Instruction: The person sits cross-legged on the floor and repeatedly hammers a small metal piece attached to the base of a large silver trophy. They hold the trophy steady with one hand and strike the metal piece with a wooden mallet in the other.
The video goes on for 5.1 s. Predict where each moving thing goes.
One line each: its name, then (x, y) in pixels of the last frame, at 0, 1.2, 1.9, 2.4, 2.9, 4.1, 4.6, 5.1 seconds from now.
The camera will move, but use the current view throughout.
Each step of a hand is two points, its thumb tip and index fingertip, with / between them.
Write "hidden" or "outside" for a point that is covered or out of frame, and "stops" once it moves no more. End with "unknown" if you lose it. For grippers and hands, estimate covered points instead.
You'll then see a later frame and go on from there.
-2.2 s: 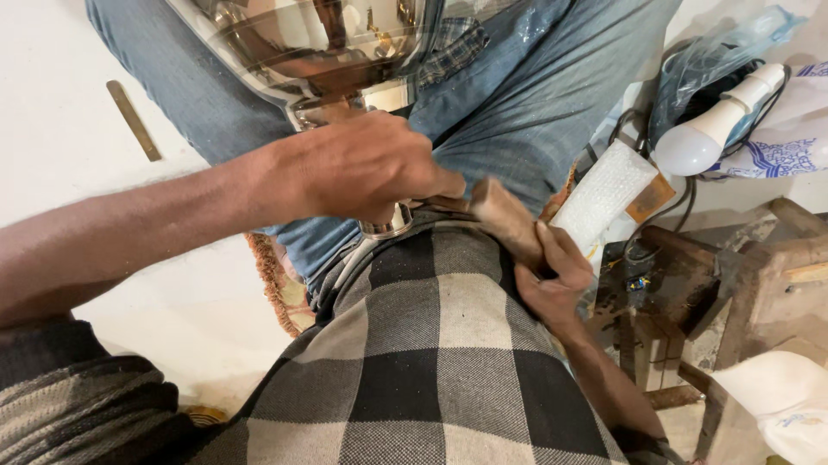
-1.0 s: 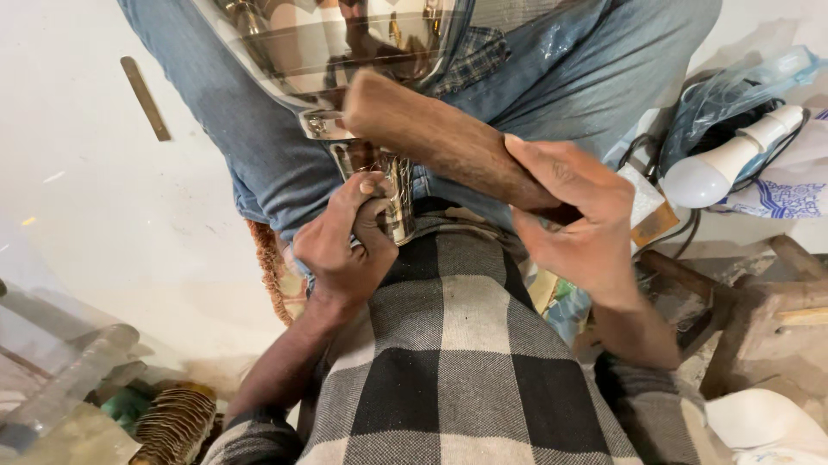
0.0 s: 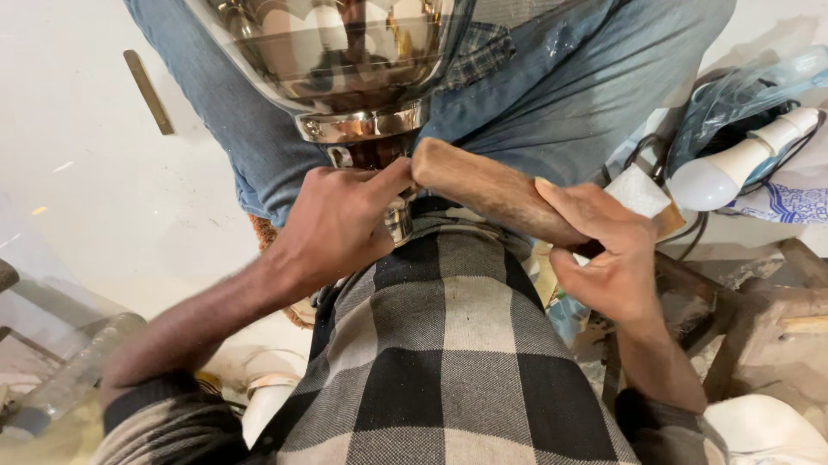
wooden mallet stick: (502, 195) (531, 232) (496, 164) (452, 110) (510, 197) (316, 92) (371, 113) (508, 100)
large silver trophy: (343, 62) (346, 65) (343, 63) (306, 62) (347, 60) outside outside outside
small metal chisel: hidden (451, 208) (382, 193) (384, 188) (419, 183) (335, 159) (355, 160) (375, 160)
left hand: (372, 209)/(411, 168) (397, 201)/(451, 189) (364, 192)/(378, 169) (363, 198)/(373, 171) (377, 199)/(404, 176) (339, 172)/(313, 143) (353, 174)/(330, 151) (369, 184)/(357, 144)
right hand: (557, 251)/(559, 176) (528, 269)/(554, 233) (513, 229)/(535, 170) (555, 174)/(519, 137) (537, 248)/(541, 191) (425, 140)/(322, 51) (483, 125)/(364, 42) (582, 200)/(513, 90)

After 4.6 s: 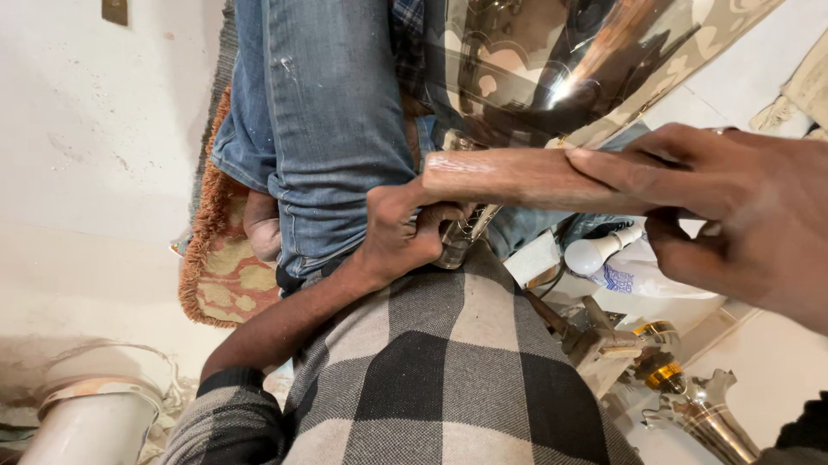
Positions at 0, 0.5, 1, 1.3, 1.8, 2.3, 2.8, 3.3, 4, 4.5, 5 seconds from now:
wooden mallet stick: (543, 181) (611, 205) (646, 274) (584, 222) (625, 154) (554, 145) (535, 158) (625, 201) (584, 201) (582, 172) (519, 135)
large silver trophy: (563, 62) (563, 65) (559, 70) (563, 66) (555, 43) (562, 44) (560, 47) (559, 54) (566, 57) (562, 47) (561, 48)
small metal chisel: (471, 194) (489, 201) (504, 236) (467, 202) (472, 196) (453, 188) (467, 199) (480, 209) (468, 197) (469, 204) (448, 200)
left hand: (451, 201)/(465, 183) (459, 213)/(488, 186) (460, 226)/(505, 223) (454, 198)/(472, 183) (447, 196)/(482, 182) (431, 194)/(445, 170) (433, 201)/(447, 179) (453, 217)/(482, 196) (445, 201)/(475, 185) (445, 207)/(468, 188) (427, 206)/(441, 183)
right hand: (639, 229)/(591, 148) (632, 276)/(636, 208) (603, 290)/(626, 253) (598, 276)/(617, 223) (644, 237)/(651, 166) (660, 194)/(603, 124) (659, 190)/(580, 128) (654, 266)/(651, 209) (609, 257)/(618, 197) (641, 241)/(615, 173) (642, 196)/(579, 128)

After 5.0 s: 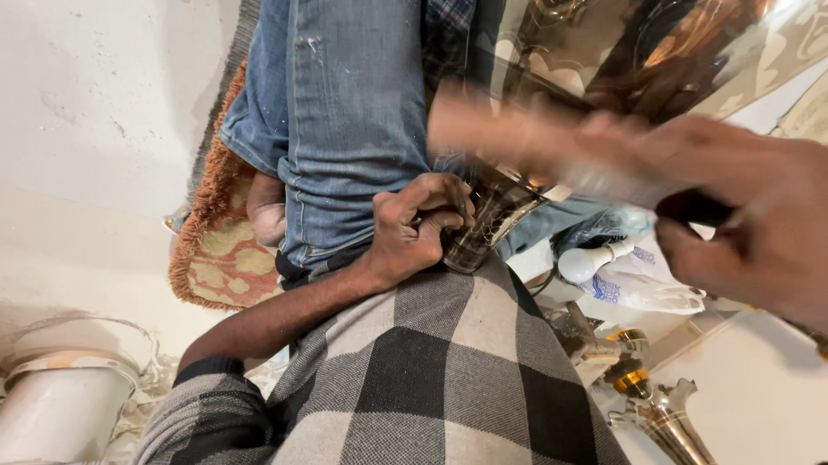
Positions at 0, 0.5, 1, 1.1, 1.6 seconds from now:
wooden mallet stick: (550, 149) (573, 202) (572, 202) (569, 173) (587, 176)
small metal chisel: (467, 204) (466, 202) (464, 199) (464, 199) (498, 211)
left hand: (444, 208)/(462, 187) (454, 207)/(474, 181) (459, 211)/(477, 197) (457, 210)/(476, 192) (473, 215)/(502, 196)
right hand: (666, 223)/(612, 149) (671, 255)/(614, 176) (668, 260)/(619, 174) (664, 253)/(623, 159) (639, 253)/(631, 168)

